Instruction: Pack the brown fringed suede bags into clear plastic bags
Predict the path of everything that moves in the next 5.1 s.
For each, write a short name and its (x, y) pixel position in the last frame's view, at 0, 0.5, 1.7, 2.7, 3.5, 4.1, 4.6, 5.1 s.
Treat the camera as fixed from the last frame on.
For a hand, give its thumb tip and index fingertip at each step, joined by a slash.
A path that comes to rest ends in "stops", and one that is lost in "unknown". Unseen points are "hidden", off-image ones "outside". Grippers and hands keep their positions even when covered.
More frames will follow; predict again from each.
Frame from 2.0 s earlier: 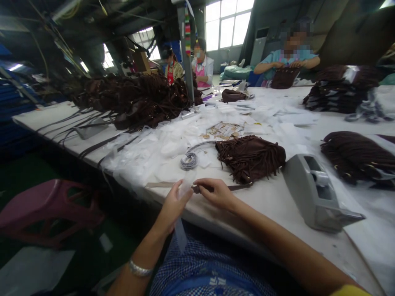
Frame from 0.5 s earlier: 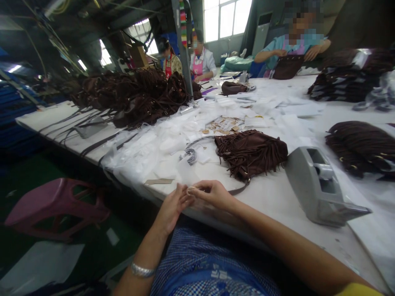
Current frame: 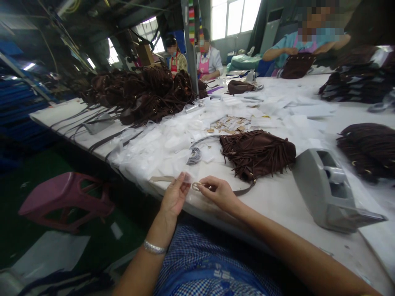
brown suede bag strap with metal ring: (197, 187) (201, 182) (199, 179) (200, 181) (201, 177) (205, 177) (219, 189) (222, 187)
narrow clear plastic sleeve: (187, 180) (190, 180) (189, 178) (193, 180) (196, 176) (202, 176) (214, 190) (220, 187)
left hand: (184, 174)/(183, 174) (185, 175)/(185, 174) (192, 176)/(189, 174) (201, 182)/(200, 180) (206, 178)/(202, 175) (219, 190)/(219, 187) (209, 192)/(208, 195) (220, 188)/(218, 191)
right hand: (199, 187)/(197, 187) (202, 183)/(200, 184) (204, 183)/(203, 181) (204, 183)/(205, 182) (213, 184)/(207, 167) (216, 182)/(210, 173) (229, 195)/(221, 184) (230, 191)/(218, 177)

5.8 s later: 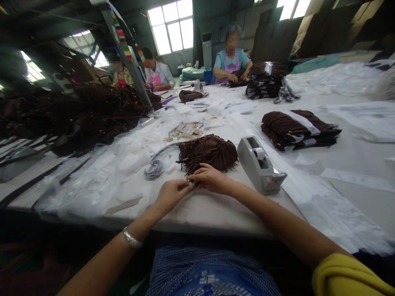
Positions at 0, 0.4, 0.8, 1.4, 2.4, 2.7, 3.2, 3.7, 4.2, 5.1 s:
brown suede bag strap with metal ring: (191, 183) (197, 183) (176, 199) (165, 208) (160, 209) (164, 203) (173, 204) (174, 202) (176, 205) (178, 208)
narrow clear plastic sleeve: (191, 184) (197, 184) (176, 199) (165, 208) (160, 209) (164, 203) (173, 204) (174, 202) (176, 205) (178, 208)
left hand: (192, 188)/(193, 190) (196, 186)/(195, 188) (179, 178)/(182, 181) (156, 216)/(158, 202) (158, 202)/(153, 205) (162, 201)/(161, 195) (166, 202)/(173, 201) (167, 200)/(172, 202) (173, 203)/(176, 201) (173, 205)/(180, 209)
right hand: (198, 185)/(187, 179) (203, 183)/(192, 177) (197, 192)/(194, 189) (178, 203)/(177, 203) (171, 211)/(168, 210) (176, 210)/(172, 207) (183, 205)/(179, 203) (183, 203)/(176, 200) (182, 201)/(177, 201) (183, 199)/(177, 197)

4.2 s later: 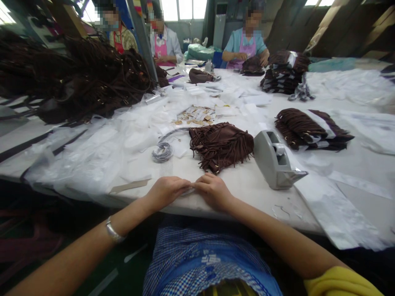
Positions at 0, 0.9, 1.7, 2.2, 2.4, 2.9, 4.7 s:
brown suede bag strap with metal ring: (189, 191) (192, 194) (197, 198) (211, 197) (215, 206) (201, 204) (191, 197)
narrow clear plastic sleeve: (189, 191) (192, 194) (197, 198) (211, 197) (216, 204) (202, 202) (191, 197)
left hand: (186, 188)/(188, 186) (188, 191)/(195, 195) (192, 189)/(200, 190) (202, 201)/(213, 200) (202, 208)/(214, 205) (198, 208)/(198, 203) (193, 203)/(192, 205)
right hand: (196, 187)/(190, 187) (196, 186)/(191, 183) (205, 190)/(193, 186) (215, 196)/(213, 206) (219, 203)/(216, 212) (201, 208)/(197, 215) (145, 148)/(148, 149)

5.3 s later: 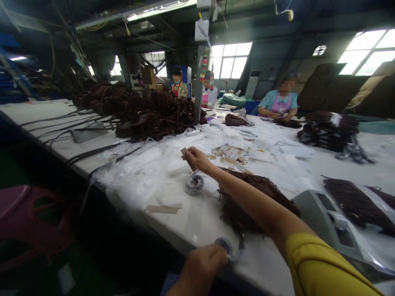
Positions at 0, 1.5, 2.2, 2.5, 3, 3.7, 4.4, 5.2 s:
brown suede bag strap with metal ring: (224, 249) (235, 252) (242, 260) (245, 258) (245, 254) (244, 251) (243, 247) (240, 249)
narrow clear plastic sleeve: (224, 249) (236, 250) (244, 258) (247, 257) (246, 252) (245, 249) (243, 246) (241, 247)
short brown and white paper strip: (189, 160) (235, 274) (236, 270) (237, 269) (238, 266) (238, 253) (231, 238) (227, 238)
left hand: (226, 261)/(228, 262) (232, 254)/(226, 246) (241, 269)/(238, 255) (237, 273)/(244, 263) (234, 257)/(232, 246) (237, 252)/(233, 243) (234, 256)/(233, 248) (235, 253)/(232, 250)
right hand: (185, 153)/(184, 154) (239, 277)/(231, 276) (244, 267)/(232, 263) (246, 269)/(234, 265) (245, 267)/(231, 255) (252, 260)/(245, 250) (249, 258)/(245, 253) (242, 258)/(242, 262)

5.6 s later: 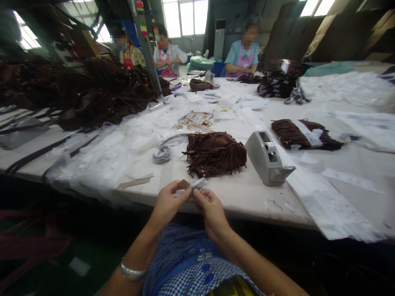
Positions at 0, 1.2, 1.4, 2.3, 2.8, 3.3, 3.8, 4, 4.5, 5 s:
brown suede bag strap with metal ring: (197, 186) (198, 188) (199, 188) (197, 192) (200, 185) (204, 183) stops
narrow clear plastic sleeve: (198, 185) (199, 187) (199, 187) (197, 192) (200, 185) (204, 183) stops
short brown and white paper strip: (187, 186) (191, 193) (192, 193) (192, 195) (196, 189) (200, 187) (200, 186) (200, 186) (203, 190) (202, 189)
piece of clear tape: hidden hidden hidden hidden hidden hidden hidden hidden (284, 157) (287, 176)
left hand: (191, 189)/(191, 187) (191, 195)/(189, 191) (191, 196)/(191, 194) (189, 193)/(188, 186) (192, 195)/(194, 179) (197, 203)/(195, 176) (203, 189)/(199, 182) (201, 188)/(196, 181) (203, 192)/(197, 186) (203, 192)/(197, 185)
right hand: (195, 191)/(200, 196) (194, 195)/(193, 199) (194, 196)/(197, 202) (195, 201)/(194, 204) (197, 195)/(195, 199) (200, 193)/(196, 193) (206, 191)/(202, 196) (254, 171)/(249, 168) (289, 158)/(286, 161) (290, 176)/(289, 177)

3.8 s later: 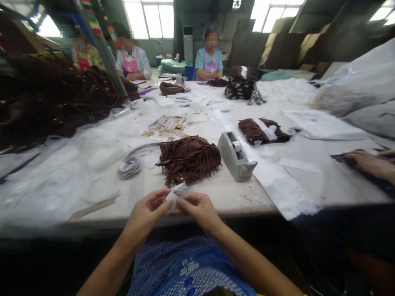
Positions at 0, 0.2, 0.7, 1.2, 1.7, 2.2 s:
short brown and white paper strip: (172, 197) (173, 196) (178, 199) (176, 199) (180, 198) (178, 202)
piece of clear tape: hidden hidden (247, 155) (252, 172) (200, 205) (182, 203)
right hand: (178, 202)/(176, 208) (222, 173)/(219, 170) (252, 156)/(250, 158) (254, 171)/(254, 173) (202, 205)/(201, 206) (183, 205)/(184, 211)

